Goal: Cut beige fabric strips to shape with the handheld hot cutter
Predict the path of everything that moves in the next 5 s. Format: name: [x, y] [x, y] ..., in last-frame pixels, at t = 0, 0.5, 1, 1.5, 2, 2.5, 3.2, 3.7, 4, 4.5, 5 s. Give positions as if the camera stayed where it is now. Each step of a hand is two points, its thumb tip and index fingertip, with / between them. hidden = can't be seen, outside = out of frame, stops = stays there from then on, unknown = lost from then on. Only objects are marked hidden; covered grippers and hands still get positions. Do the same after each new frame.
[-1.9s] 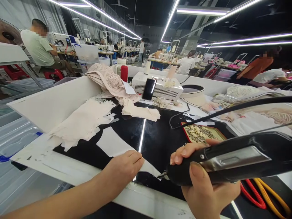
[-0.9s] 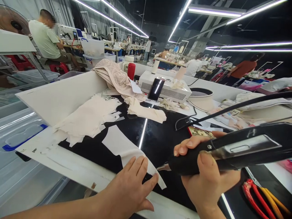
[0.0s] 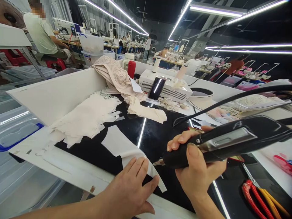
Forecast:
black handheld hot cutter: [222, 141] [212, 136] [205, 132] [232, 141] [248, 150] [242, 146] [257, 173] [254, 177] [254, 177] [251, 179] [242, 178]
beige fabric piece: [128, 151] [127, 151] [127, 151] [127, 150] [135, 159] [134, 160] [136, 161] [136, 159] [134, 161] [134, 160] [135, 157]
left hand: [155, 216]/[158, 176] [156, 215]/[157, 175] [156, 212]/[157, 175] [154, 197]/[155, 172] [122, 161]/[137, 161] [121, 161]/[135, 166] [134, 164]/[134, 172] [130, 165]/[131, 178] [150, 184]/[148, 195] [150, 184]/[154, 182] [148, 186]/[151, 177]
right hand: [185, 139]/[202, 129] [180, 134]/[196, 124] [175, 131]/[190, 122] [197, 137]/[212, 126] [208, 151]/[218, 135] [205, 145]/[216, 131] [210, 165]/[226, 148] [207, 169]/[225, 151] [205, 169]/[223, 152] [208, 171]/[224, 153] [210, 171]/[225, 154]

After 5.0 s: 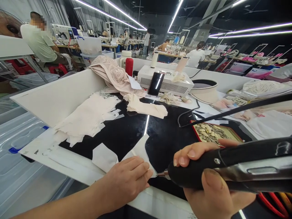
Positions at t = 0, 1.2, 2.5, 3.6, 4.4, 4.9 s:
black handheld hot cutter: [237, 167] [214, 146] [211, 144] [210, 141] [203, 129] [201, 137]
beige fabric piece: [136, 153] [134, 153] [141, 153] [142, 157] [143, 156] [141, 155]
left hand: [149, 180]/[152, 172] [146, 175]/[152, 171] [148, 177]/[147, 163] [145, 179]/[147, 165] [147, 177]/[146, 164] [145, 169]/[145, 166]
right hand: [204, 162]/[221, 144] [191, 146]/[206, 129] [182, 142]/[200, 128] [183, 139]/[200, 125] [172, 128]/[190, 117] [173, 135]/[187, 123]

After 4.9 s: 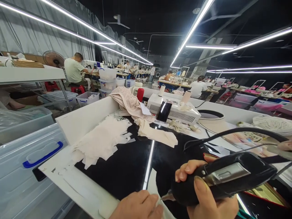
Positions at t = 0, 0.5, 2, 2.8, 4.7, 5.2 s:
black handheld hot cutter: [221, 178] [225, 180] [227, 171] [212, 160] outside outside
beige fabric piece: [153, 189] [153, 206] [155, 215] [155, 213] [157, 218] outside
teal thread snips: [243, 213] [243, 213] [243, 213] [243, 213] [219, 207] [208, 213]
left hand: [158, 210]/[158, 205] [152, 195]/[155, 197] [146, 194]/[156, 197] [149, 197]/[157, 196] [175, 209]/[163, 211] [178, 209]/[170, 213]
right hand: [191, 170]/[204, 160] [195, 173]/[206, 162] [191, 166]/[204, 156] [182, 158]/[197, 149] [223, 216]/[220, 207] unknown

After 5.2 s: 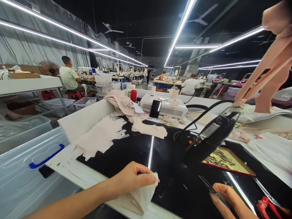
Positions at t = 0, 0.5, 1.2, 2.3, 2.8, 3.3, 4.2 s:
beige fabric piece: [141, 196] [144, 199] [140, 204] [146, 202] [151, 194] [129, 173] [149, 115]
teal thread snips: [189, 186] [172, 190] [158, 197] hidden [204, 186] stops
left hand: [160, 180]/[157, 186] [162, 190]/[162, 193] [155, 201]/[156, 208] [155, 212]/[161, 217] [154, 195]/[154, 201] [130, 157]/[128, 162] [140, 114]/[141, 117]

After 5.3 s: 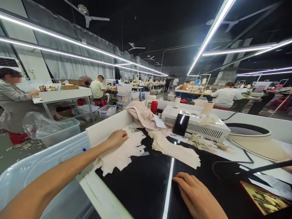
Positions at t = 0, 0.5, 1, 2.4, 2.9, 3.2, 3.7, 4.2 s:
black handheld hot cutter: [274, 176] [274, 176] [274, 176] [274, 176] [274, 176] [274, 176] outside [268, 181]
beige fabric piece: [122, 152] [124, 152] [139, 159] outside outside outside outside outside
left hand: [131, 137]/[128, 136] [133, 141]/[131, 139] [144, 145]/[139, 151] [163, 192]/[143, 197] [176, 194]/[178, 195] outside outside outside

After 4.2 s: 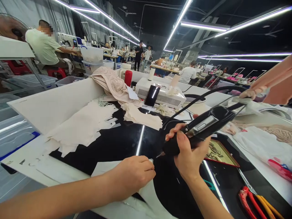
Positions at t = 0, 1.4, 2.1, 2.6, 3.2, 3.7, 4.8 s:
black handheld hot cutter: [200, 129] [194, 123] [193, 124] [191, 124] [184, 125] [183, 127] hidden
beige fabric piece: [146, 190] [142, 192] [142, 192] [142, 193] [142, 192] [142, 194] [115, 164]
left hand: [146, 174]/[152, 180] [144, 171]/[148, 176] [143, 171]/[148, 175] [143, 171]/[148, 175] [144, 170]/[148, 177] [142, 171]/[148, 176] [151, 174]/[147, 186]
right hand: [175, 129]/[190, 120] [175, 134]/[187, 120] [174, 133]/[186, 120] [174, 134]/[186, 122] [174, 134]/[184, 122] [175, 134]/[187, 120] [193, 161]/[204, 139]

